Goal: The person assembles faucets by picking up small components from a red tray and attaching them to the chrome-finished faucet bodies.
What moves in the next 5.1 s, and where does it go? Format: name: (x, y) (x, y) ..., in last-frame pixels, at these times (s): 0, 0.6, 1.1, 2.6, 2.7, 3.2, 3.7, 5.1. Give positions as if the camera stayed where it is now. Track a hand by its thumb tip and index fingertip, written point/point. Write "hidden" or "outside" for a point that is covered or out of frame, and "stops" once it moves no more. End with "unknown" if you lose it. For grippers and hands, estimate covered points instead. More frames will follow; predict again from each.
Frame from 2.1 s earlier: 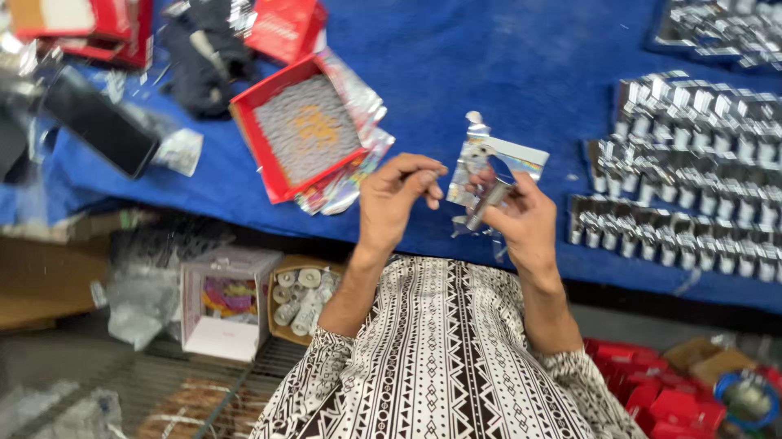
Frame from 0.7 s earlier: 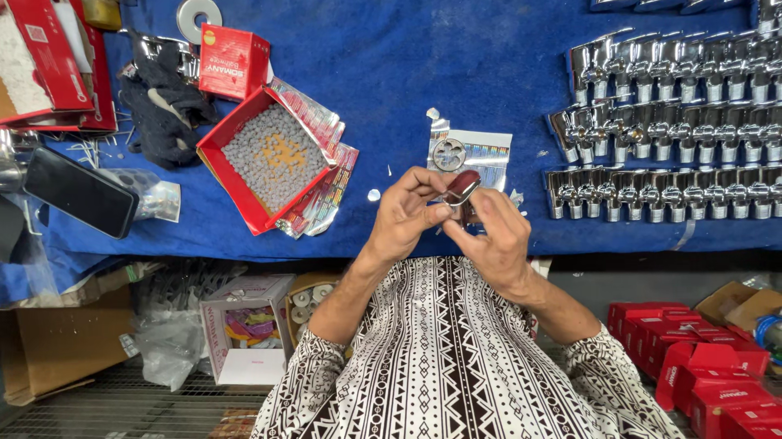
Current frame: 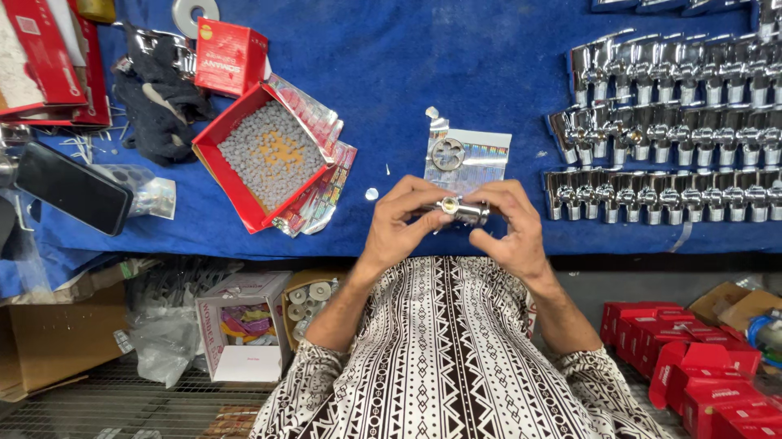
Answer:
chrome faucet: (462, 211) (453, 196) (397, 111) (381, 99) (382, 97) (381, 98) (381, 91) (388, 97)
left hand: (448, 219)/(452, 198) (440, 216)/(445, 197) (400, 130)/(418, 125) (388, 122)/(405, 116) (389, 120)/(405, 115) (392, 121)/(405, 120) (391, 113)/(405, 112) (394, 120)/(410, 117)
right hand: (475, 231)/(474, 197) (469, 191)/(464, 162) (442, 124)/(445, 108) (426, 124)/(430, 120) (424, 120)/(430, 116) (420, 124)/(426, 125) (412, 134)/(419, 131) (430, 124)/(430, 99)

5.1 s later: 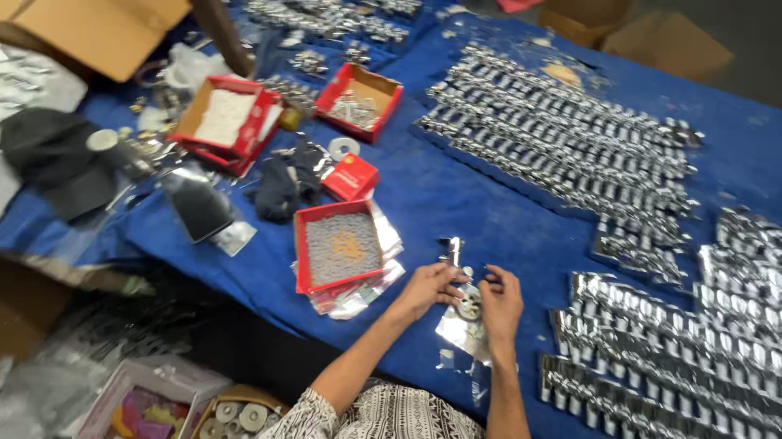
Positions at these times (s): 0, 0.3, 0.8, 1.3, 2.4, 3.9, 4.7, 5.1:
chrome faucet: (453, 254) (447, 250) (443, 247) (491, 300) (479, 311) (526, 343) (510, 333) (480, 330)
small holographic sticker: hidden hidden (503, 269) (521, 261) hidden hidden hidden (515, 301)
left hand: (453, 269)/(461, 274) (447, 267)/(456, 270) (441, 276)/(447, 267) (470, 314)/(475, 295) (455, 302)/(463, 307) (512, 362)/(503, 358) (500, 332)/(506, 323) (474, 340)/(480, 320)
right hand: (478, 281)/(484, 266) (485, 281)/(490, 265) (504, 289)/(509, 272) (506, 312)/(531, 270) (497, 330)/(535, 283) (534, 344)/(562, 323) (519, 341)/(561, 315) (500, 335)/(522, 309)

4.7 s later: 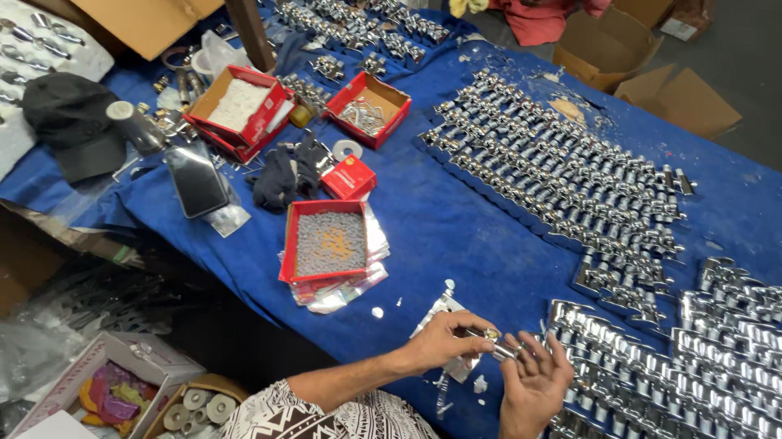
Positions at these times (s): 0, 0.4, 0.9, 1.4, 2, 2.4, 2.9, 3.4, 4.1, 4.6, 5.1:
chrome faucet: (499, 348) (468, 341) (469, 332) (471, 334) (465, 335) (474, 335) (488, 309) (484, 230) (479, 210) (454, 283) (459, 296)
small holographic sticker: hidden (507, 318) (513, 310) (510, 312) (472, 301) (517, 310) (534, 302) hidden hidden (517, 330) (484, 330)
left hand: (489, 344)/(496, 336) (462, 348)/(471, 329) (457, 330)/(462, 318) (454, 330)/(462, 318) (447, 334)/(457, 318) (456, 330)/(462, 324) (466, 320)/(478, 330) (466, 252)/(508, 253) (465, 228)/(504, 232) (443, 306)/(448, 311) (449, 310)/(462, 313)
right hand: (506, 358)/(552, 337) (487, 350)/(512, 327) (480, 345)/(519, 320) (478, 347)/(514, 323) (475, 327)/(490, 303) (478, 341)/(525, 317) (529, 337)/(542, 311) (467, 325)/(508, 295) (436, 324)/(474, 299) (515, 351)/(524, 336) (503, 368)/(491, 338)

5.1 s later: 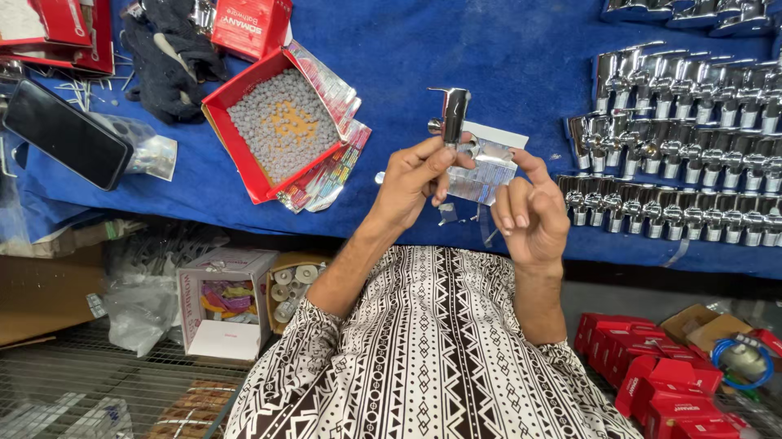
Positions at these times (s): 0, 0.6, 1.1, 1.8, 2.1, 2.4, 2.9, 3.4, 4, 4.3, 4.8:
chrome faucet: (453, 119) (460, 134) (474, 172) (489, 168) (475, 153) (484, 150) (481, 151) (485, 156) (479, 153) (481, 158) (490, 162)
small holographic sticker: (501, 150) (497, 151) (506, 96) (536, 99) (523, 165) (484, 169) (479, 165) (480, 166) (473, 163) (475, 169) (482, 173)
left hand: (446, 149)/(467, 137) (447, 163)/(476, 152) (451, 190)/(496, 204) (472, 193)/(495, 190) (465, 180)/(484, 172) (472, 182)/(489, 175) (470, 183)/(486, 175) (470, 185)/(488, 184) (464, 181)/(483, 178) (464, 186)/(477, 175) (472, 195)/(479, 178)
right hand: (538, 190)/(514, 153) (538, 192)/(508, 153) (505, 153)/(523, 99) (523, 144)/(556, 106) (570, 196)/(544, 164) (526, 200)/(499, 170) (511, 196)/(493, 165) (495, 194)/(522, 163) (497, 199)/(505, 171) (481, 201)/(493, 170) (499, 196)/(505, 173)

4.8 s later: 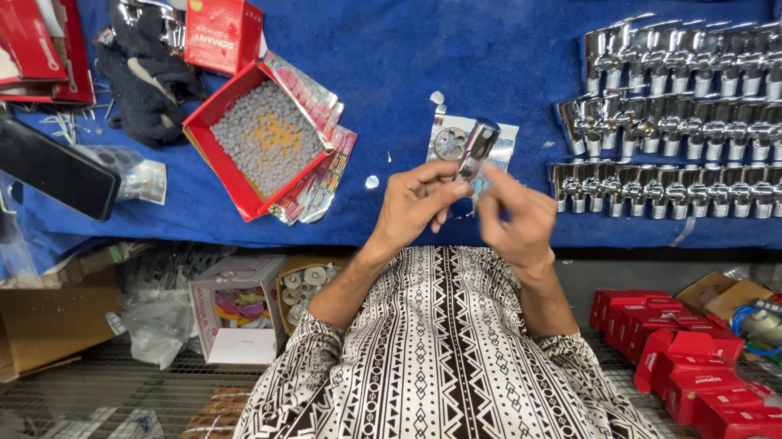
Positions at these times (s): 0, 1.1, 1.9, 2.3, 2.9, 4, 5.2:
chrome faucet: (475, 151) (581, 66) hidden hidden hidden hidden hidden
chrome faucet: hidden hidden hidden hidden (450, 192) (503, 161) (484, 178)
left hand: (460, 187)/(467, 168) (447, 181)/(457, 173) (447, 189)/(457, 183) (436, 191)/(447, 173) (447, 208)/(454, 185) (393, 190)/(397, 188) (286, 147)/(280, 143)
right hand: (488, 185)/(490, 162) (572, 70)/(590, 54) outside unknown

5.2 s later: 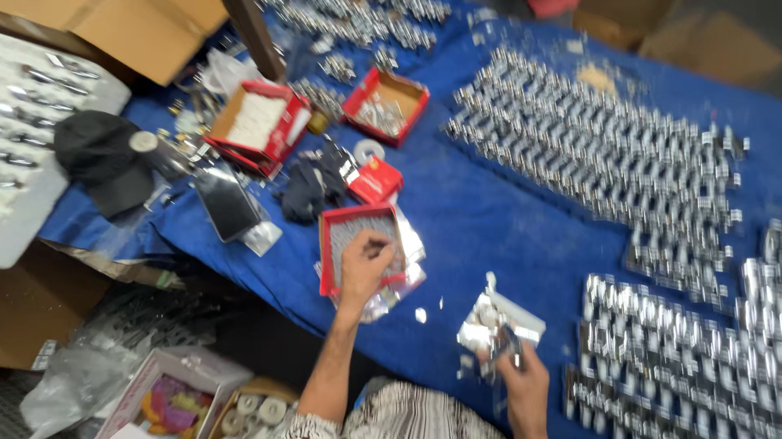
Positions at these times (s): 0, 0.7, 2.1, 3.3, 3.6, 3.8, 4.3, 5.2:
chrome faucet: (506, 346) (515, 335) (506, 338) (498, 353) (478, 323) (445, 278) (452, 277) (460, 274)
left hand: (393, 247)/(391, 242) (509, 334)/(518, 323) (499, 343)/(509, 320) (475, 345)/(491, 331) (461, 324)/(466, 319) (434, 284)/(450, 298) (448, 287)/(458, 295) (456, 285)/(466, 290)
right hand: (500, 352)/(501, 334) (491, 346)/(509, 334) (489, 352)/(508, 333) (492, 367)/(496, 349) (490, 336)/(499, 309) (491, 299)/(503, 279) (478, 290)/(485, 282) (480, 288)/(483, 285)

